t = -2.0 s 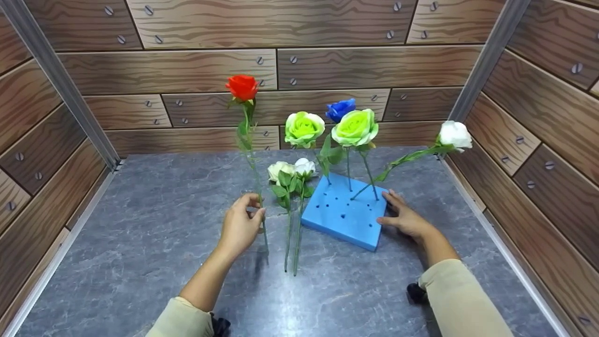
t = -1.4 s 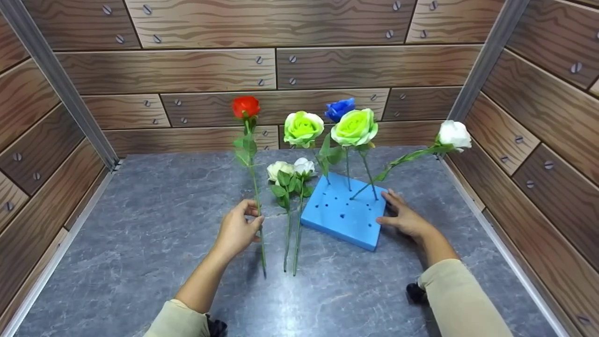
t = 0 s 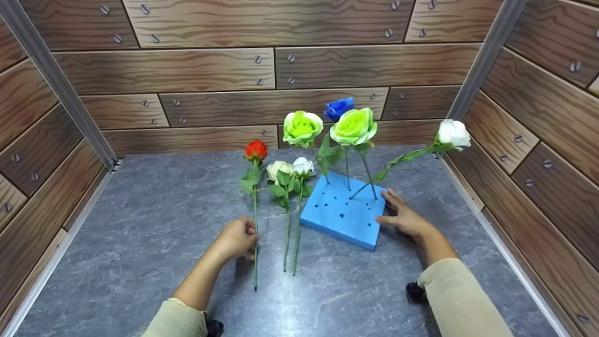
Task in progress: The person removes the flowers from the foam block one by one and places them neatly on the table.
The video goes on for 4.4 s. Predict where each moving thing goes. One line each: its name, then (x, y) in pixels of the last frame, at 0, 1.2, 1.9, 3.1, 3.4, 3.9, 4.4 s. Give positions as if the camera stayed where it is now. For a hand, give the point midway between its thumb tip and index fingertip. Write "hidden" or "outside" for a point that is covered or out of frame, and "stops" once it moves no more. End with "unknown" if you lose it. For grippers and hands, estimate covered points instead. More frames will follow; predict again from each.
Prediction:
red rose: (255, 197) (263, 207) (268, 202) stops
left hand: (268, 238) (274, 240) (275, 239) (326, 184) (330, 177) stops

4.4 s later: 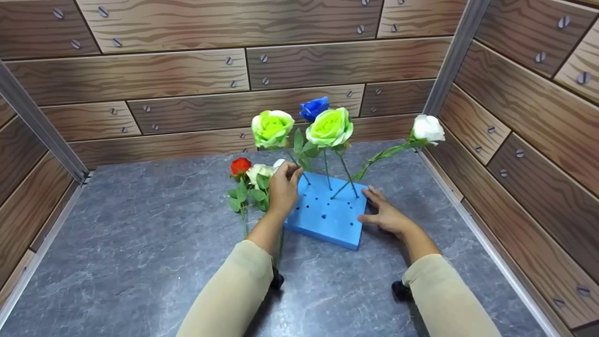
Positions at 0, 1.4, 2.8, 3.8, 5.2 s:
light green rose: (288, 153) (272, 138) (255, 135) (242, 144) (229, 160)
left hand: (310, 175) (298, 170) (279, 172) (269, 179) (256, 192)

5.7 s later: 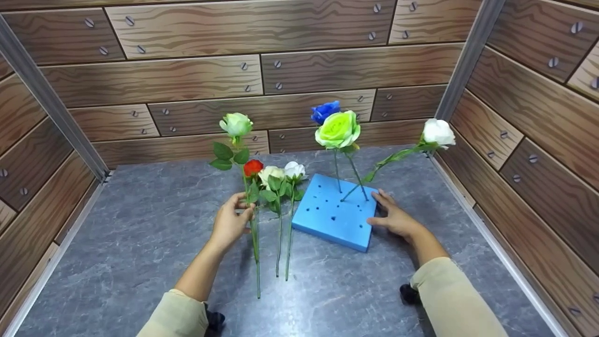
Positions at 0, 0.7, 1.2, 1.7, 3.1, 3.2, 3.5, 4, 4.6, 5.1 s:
light green rose: (243, 175) (234, 182) (229, 191) (230, 206) (228, 217) stops
left hand: (261, 205) (251, 213) (246, 220) (245, 232) (239, 242) (239, 242) (239, 242) (244, 229) (263, 216) (299, 207)

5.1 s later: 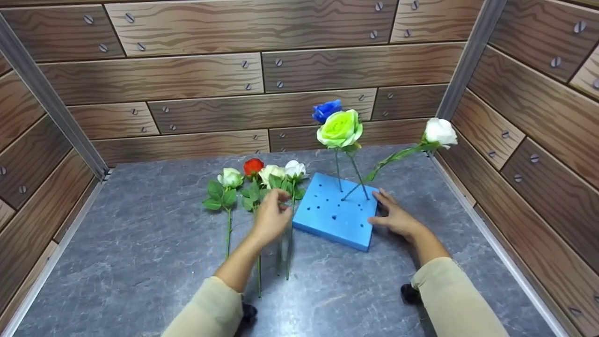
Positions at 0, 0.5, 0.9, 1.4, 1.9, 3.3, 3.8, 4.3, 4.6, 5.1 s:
large white rose with leafy stem: (393, 157) (393, 157) (393, 157) (393, 157) (393, 159) (355, 150) (343, 152) (359, 119) (354, 114) (353, 110)
left hand: (300, 206) (332, 203) (346, 198) (356, 196) (360, 195) (354, 191) (352, 188) (350, 181) (346, 178) (343, 174)

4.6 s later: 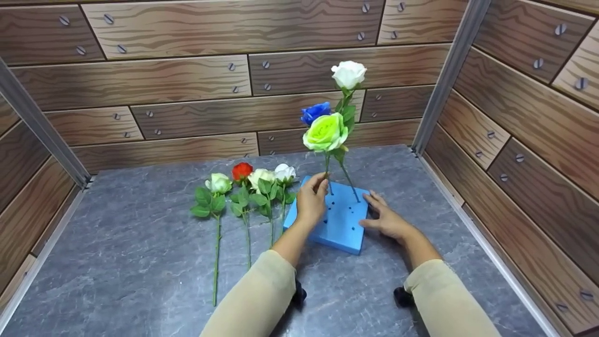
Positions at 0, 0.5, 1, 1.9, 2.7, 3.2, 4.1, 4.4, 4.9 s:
large white rose with leafy stem: (343, 116) (342, 112) (320, 111) (289, 128) (274, 134) (269, 140) (262, 152) (259, 152) (253, 157)
left hand: (337, 181) (333, 177) (324, 173) (306, 177) (296, 183) (288, 185) (280, 197) (278, 199) (271, 203)

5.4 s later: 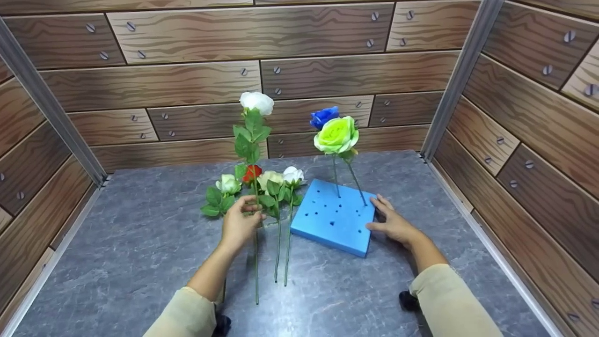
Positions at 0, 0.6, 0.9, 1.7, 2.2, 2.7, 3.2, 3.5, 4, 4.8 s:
large white rose with leafy stem: (254, 164) (242, 171) (237, 174) (221, 185) (205, 196) (194, 208) (196, 217) (196, 220) stops
left hand: (269, 210) (255, 218) (251, 221) (233, 231) (219, 242) (206, 252) (204, 259) (202, 262) (198, 265) (201, 258)

